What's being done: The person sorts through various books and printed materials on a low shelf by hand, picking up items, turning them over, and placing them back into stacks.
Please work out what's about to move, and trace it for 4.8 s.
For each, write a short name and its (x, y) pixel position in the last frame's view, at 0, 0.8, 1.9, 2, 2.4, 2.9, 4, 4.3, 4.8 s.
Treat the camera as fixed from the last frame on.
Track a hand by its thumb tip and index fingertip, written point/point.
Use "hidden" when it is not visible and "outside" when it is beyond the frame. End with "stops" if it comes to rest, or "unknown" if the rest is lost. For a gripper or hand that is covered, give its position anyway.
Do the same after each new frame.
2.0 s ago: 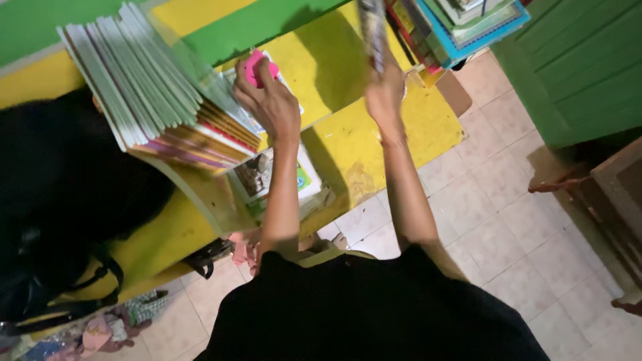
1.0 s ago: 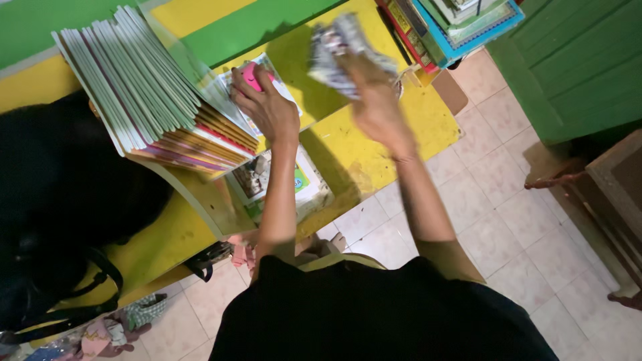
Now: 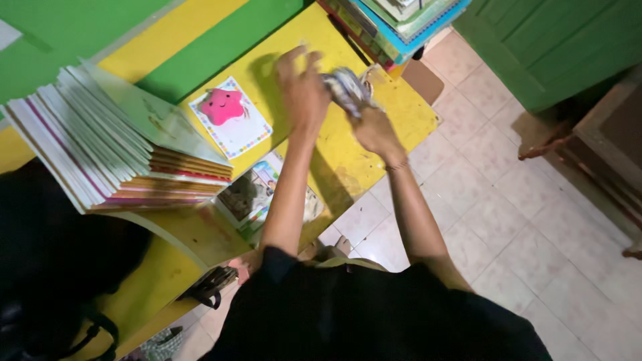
patterned folded cloth: (348, 90) (354, 83) (398, 68) (387, 65) (335, 31) (394, 85) outside (141, 70) (286, 11)
black pen: (348, 38) (291, 49) (280, 55) (279, 55) (274, 52) (321, 45) (344, 52) stops
left hand: (316, 78)/(317, 56) (300, 69)/(305, 62) (296, 82)/(296, 76) (297, 81)/(297, 74) (296, 79)/(292, 68) (327, 66)/(333, 48) (243, 119)/(223, 100) (246, 127)/(220, 111) (239, 125)/(220, 111)
right hand: (349, 115)/(351, 97) (329, 104)/(323, 75) (393, 88)/(400, 86) (379, 91)/(390, 57) (311, 55)/(316, 20) (393, 97)/(389, 103) (232, 8)/outside (180, 120)/(126, 97) (300, 41)/outside

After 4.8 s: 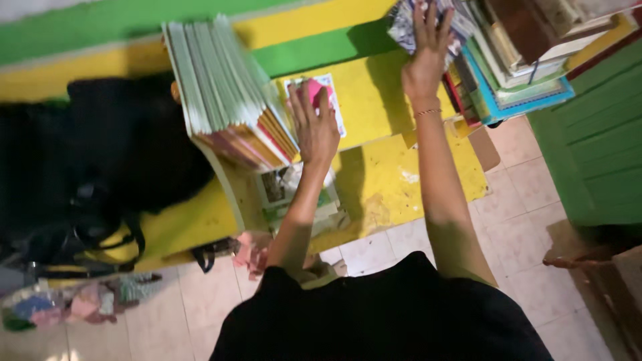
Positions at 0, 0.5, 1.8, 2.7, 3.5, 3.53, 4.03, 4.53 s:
patterned folded cloth: (426, 27) (380, 123) (278, 235) (330, 235) (284, 252) (289, 250) (235, 257) (351, 267)
black leather handbag: (35, 191) (35, 191) (35, 191) (231, 158) (212, 146) (212, 147) (201, 141) (213, 141)
left hand: (332, 109)/(322, 90) (326, 133)/(326, 109) (240, 204)/(242, 189) (282, 237)/(281, 228) (248, 229)/(254, 212) (247, 229)/(254, 212) (239, 225)/(250, 219) (244, 224)/(264, 211)
right hand: (422, 59)/(411, 7) (373, 149)/(363, 125) (282, 262)/(289, 249) (323, 254)/(311, 222) (276, 273)/(255, 256) (287, 273)/(267, 256) (225, 276)/(208, 257) (344, 296)/(345, 279)

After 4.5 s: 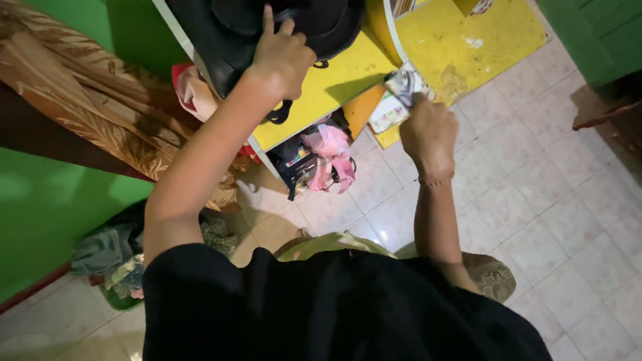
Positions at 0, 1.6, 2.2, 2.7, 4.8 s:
patterned folded cloth: (406, 85) outside (375, 52) (402, 61) (267, 70)
black leather handbag: (226, 45) (230, 52) (238, 63) (240, 67) hidden
left hand: (288, 84)/(303, 67) (311, 58)/(310, 51) (324, 62)/(323, 41) (325, 52)/(331, 45) unknown
right hand: (407, 116)/(403, 105) outside (396, 57)/(384, 19) (403, 75)/(406, 51) (288, 53)/(296, 39)

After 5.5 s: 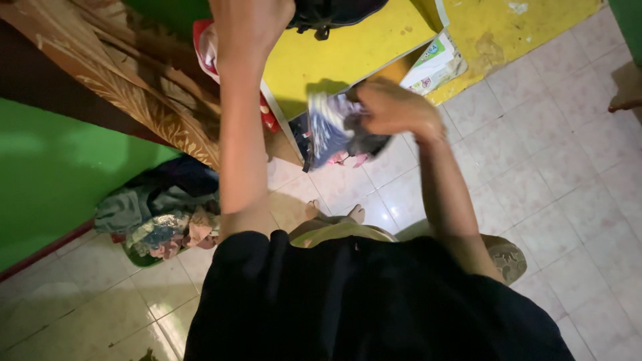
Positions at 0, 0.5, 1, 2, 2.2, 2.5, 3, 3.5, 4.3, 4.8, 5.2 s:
patterned folded cloth: (336, 125) (368, 114) (476, 71) (431, 147) (457, 114) (390, 144) (424, 118) (468, 86) (456, 77) (555, 108) (424, 76)
black leather handbag: hidden (325, 35) (347, 37) stops
right hand: (362, 112)/(356, 99) (384, 143)/(355, 128) (469, 102)/(467, 64) (441, 153)/(442, 146) (463, 118)/(468, 106) (399, 153)/(401, 143) (431, 116)/(438, 104) (463, 125)/(464, 97) (452, 112)/(453, 89) (514, 112)/(526, 100) (409, 95)/(410, 71)

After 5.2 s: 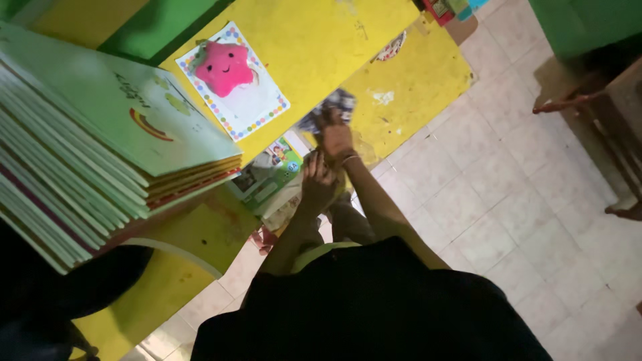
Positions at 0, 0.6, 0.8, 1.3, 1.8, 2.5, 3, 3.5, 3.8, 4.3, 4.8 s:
patterned folded cloth: (329, 110) (329, 108) (342, 101) (372, 84) (448, 59) (474, 76) (493, 88) (535, 0) (404, 109) (421, 98) (359, 129)
left hand: (338, 177)/(335, 161) (317, 138)/(301, 119) (310, 135)/(293, 119) (307, 137)/(291, 119) (367, 132)/(355, 112) (373, 135)/(362, 101) (381, 138)/(367, 109) (413, 52)/(418, 28) (415, 30)/outside (388, 112)/(393, 95) (319, 145)/(316, 136)
right hand: (320, 129)/(314, 109) (317, 128)/(314, 110) (299, 105)/(292, 88) (368, 108)/(369, 85) (447, 77)/(453, 57) (406, 14)/(407, 4) (477, 94)/(482, 85) (479, 36)/outside (409, 130)/(394, 109) (415, 123)/(415, 102) (380, 132)/(381, 126)

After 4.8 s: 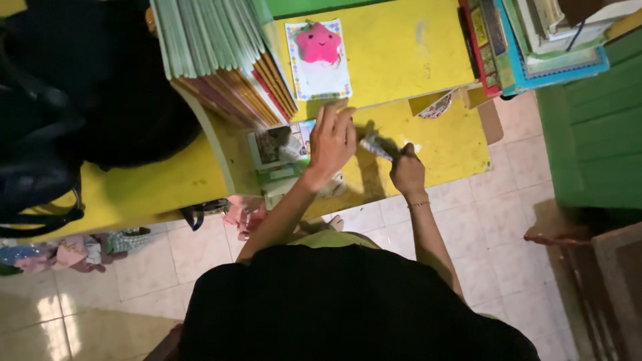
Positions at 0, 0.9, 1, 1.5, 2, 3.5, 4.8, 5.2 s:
patterned folded cloth: (378, 147) (345, 159) stops
pink star plush toy: (318, 44) (368, 33) (382, 36) (391, 51) stops
white card with dotted border: (319, 60) (318, 52) (320, 51) (338, 39) (302, 27) (266, 40) (268, 58) (268, 58)
small dark greenish object: (278, 137) (278, 137) (278, 137) hidden hidden hidden (333, 136) (311, 135)
left hand: (349, 122)/(352, 112) (321, 67)/(282, 37) (325, 68)/(282, 35) (321, 64)/(303, 62) (312, 85)/(287, 64) (303, 116)/(273, 79) (293, 146)/(285, 127) (292, 149)/(270, 127)
right hand: (392, 163)/(395, 160) (360, 46)/(378, 23) (369, 50)/(390, 28) (351, 66)/(358, 41) (293, 26)/(291, 7) (264, 4)/outside (333, 154)/(338, 136) (296, 140)/(307, 129)

